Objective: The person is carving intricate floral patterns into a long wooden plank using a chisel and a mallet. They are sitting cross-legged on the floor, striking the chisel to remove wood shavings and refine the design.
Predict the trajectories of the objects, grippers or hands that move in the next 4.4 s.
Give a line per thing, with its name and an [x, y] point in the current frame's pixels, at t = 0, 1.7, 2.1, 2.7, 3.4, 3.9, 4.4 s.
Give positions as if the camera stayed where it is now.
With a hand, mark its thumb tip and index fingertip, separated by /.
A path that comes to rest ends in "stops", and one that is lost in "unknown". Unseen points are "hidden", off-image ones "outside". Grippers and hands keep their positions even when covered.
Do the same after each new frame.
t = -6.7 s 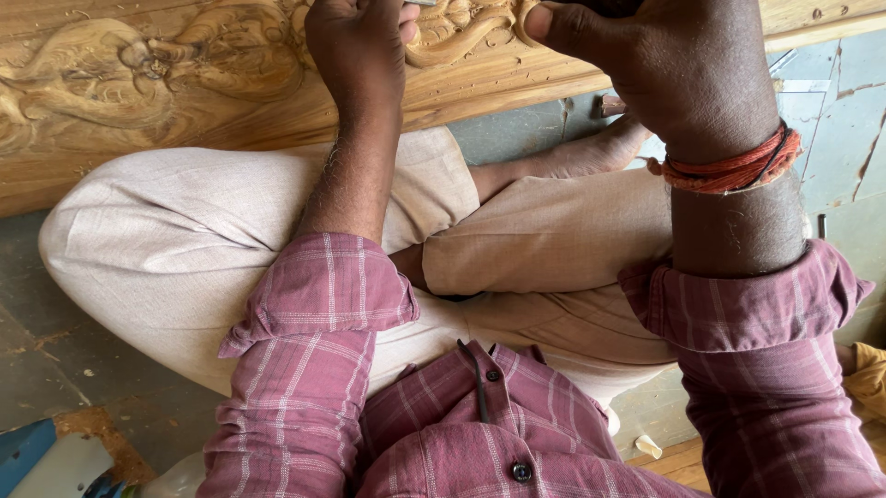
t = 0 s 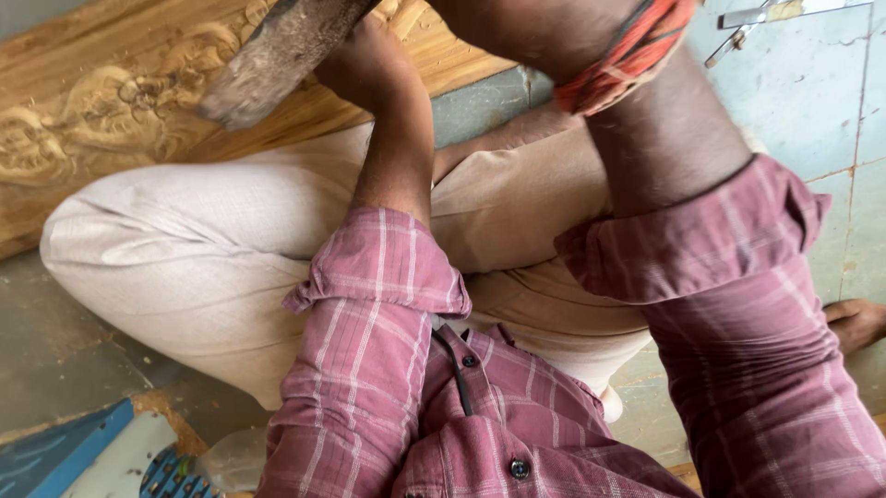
dark wooden mallet: hidden hidden hidden [110, 75] [195, 67] [213, 75] [193, 84]
left hand: outside/[342, 9] outside/[348, 20] outside/[351, 27] outside/[335, 11] outside/[360, 26] [350, 13]/[360, 25] [342, 11]/[354, 29]

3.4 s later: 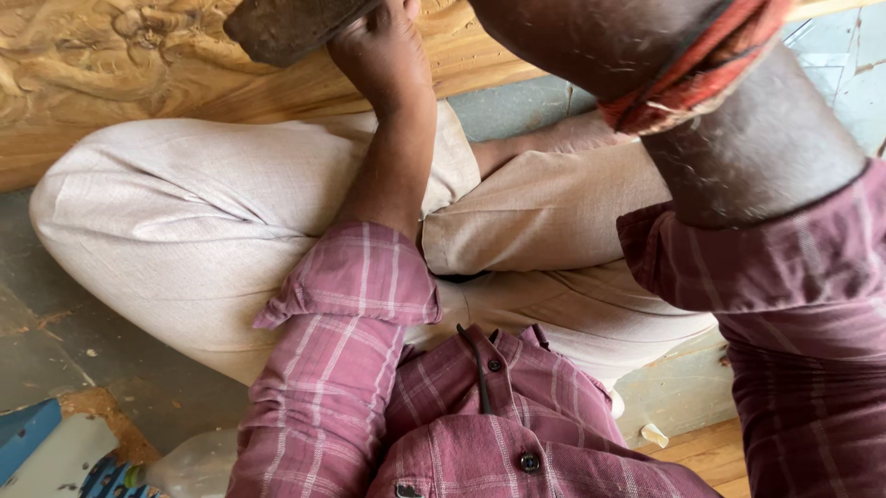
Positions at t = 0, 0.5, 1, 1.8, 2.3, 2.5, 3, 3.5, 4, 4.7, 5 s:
thin metal chisel: hidden hidden hidden hidden hidden outside [446, 68] [474, 90] [434, 66] stops
dark wooden mallet: [298, 25] [316, 37] [293, 44] [338, 65] [769, 50] outside [833, 164] [822, 135] [809, 100] stops
small brown sandpaper piece: [634, 81] [634, 81] [634, 81] [634, 81] [634, 81] [634, 81] [634, 81] [672, 81] outside outside outside
left hand: outside/[405, 9] outside/[398, 9] outside/[388, 12] outside outside outside [430, 73]/[423, 55] [441, 95]/[439, 82] [431, 0]/outside outside outside
right hand: [492, 100]/[505, 88] [524, 39]/[539, 25] [529, 40]/[549, 26] [582, 56]/[609, 42] [768, 99]/[798, 97] [847, 138]/[874, 141] [761, 227]/[764, 208] [753, 86]/[751, 63] outside outside outside

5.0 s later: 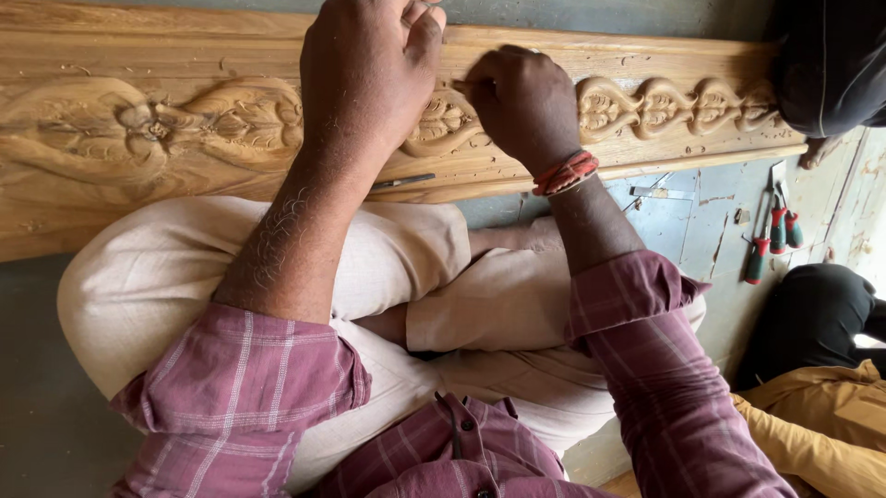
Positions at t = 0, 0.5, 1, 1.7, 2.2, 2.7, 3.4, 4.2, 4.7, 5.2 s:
left hand: [437, 14]/[414, 23] [440, 38]/[421, 43] [446, 44]/[436, 39] [439, 47]/[421, 51] [442, 37]/[420, 43] [430, 40]/[416, 35] [436, 33]/[410, 48] [426, 28]/[402, 42] [413, 2]/[382, 37] [418, 13]/[382, 44]
right hand: [463, 81]/[469, 85] [471, 91]/[474, 97] [440, 110]/[442, 114] [457, 92]/[457, 94] [508, 96]/[502, 99] [477, 109]/[470, 110] [451, 128]/[451, 128] [494, 102]/[500, 106] [495, 109]/[500, 115] [497, 120]/[493, 117]

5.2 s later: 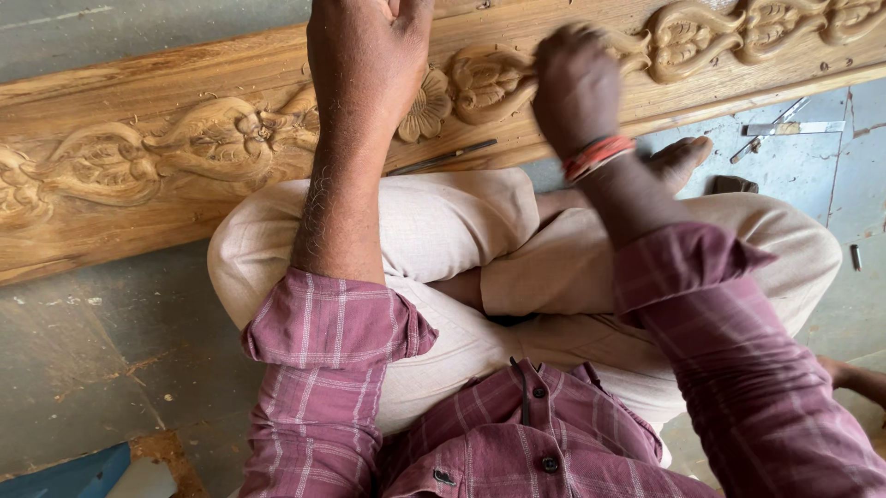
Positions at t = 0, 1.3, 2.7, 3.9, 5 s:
left hand: outside/[399, 20] outside/[402, 3] outside/[413, 12] [433, 7]/[413, 28] [435, 15]/[414, 40]
right hand: [550, 70]/[546, 68] [563, 22]/[565, 30] [535, 60]/[540, 67] [544, 65]/[542, 71] [518, 72]/[511, 66]

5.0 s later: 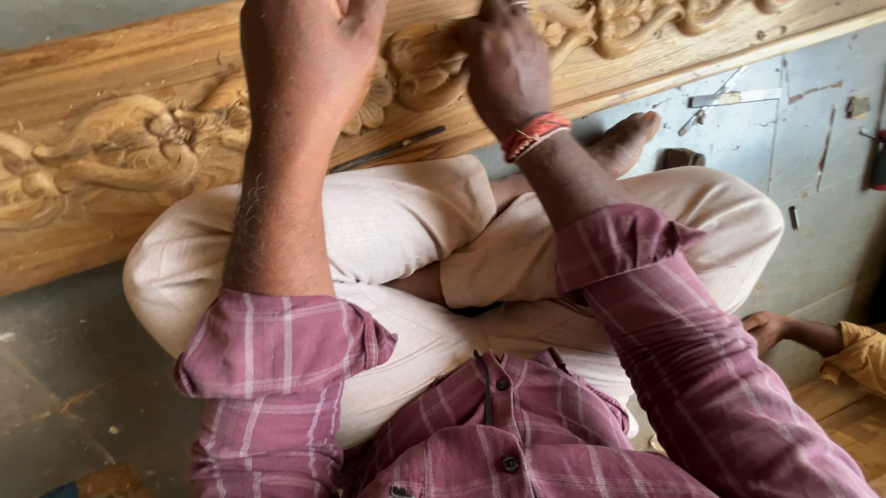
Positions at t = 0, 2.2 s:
left hand: outside/[349, 11] outside

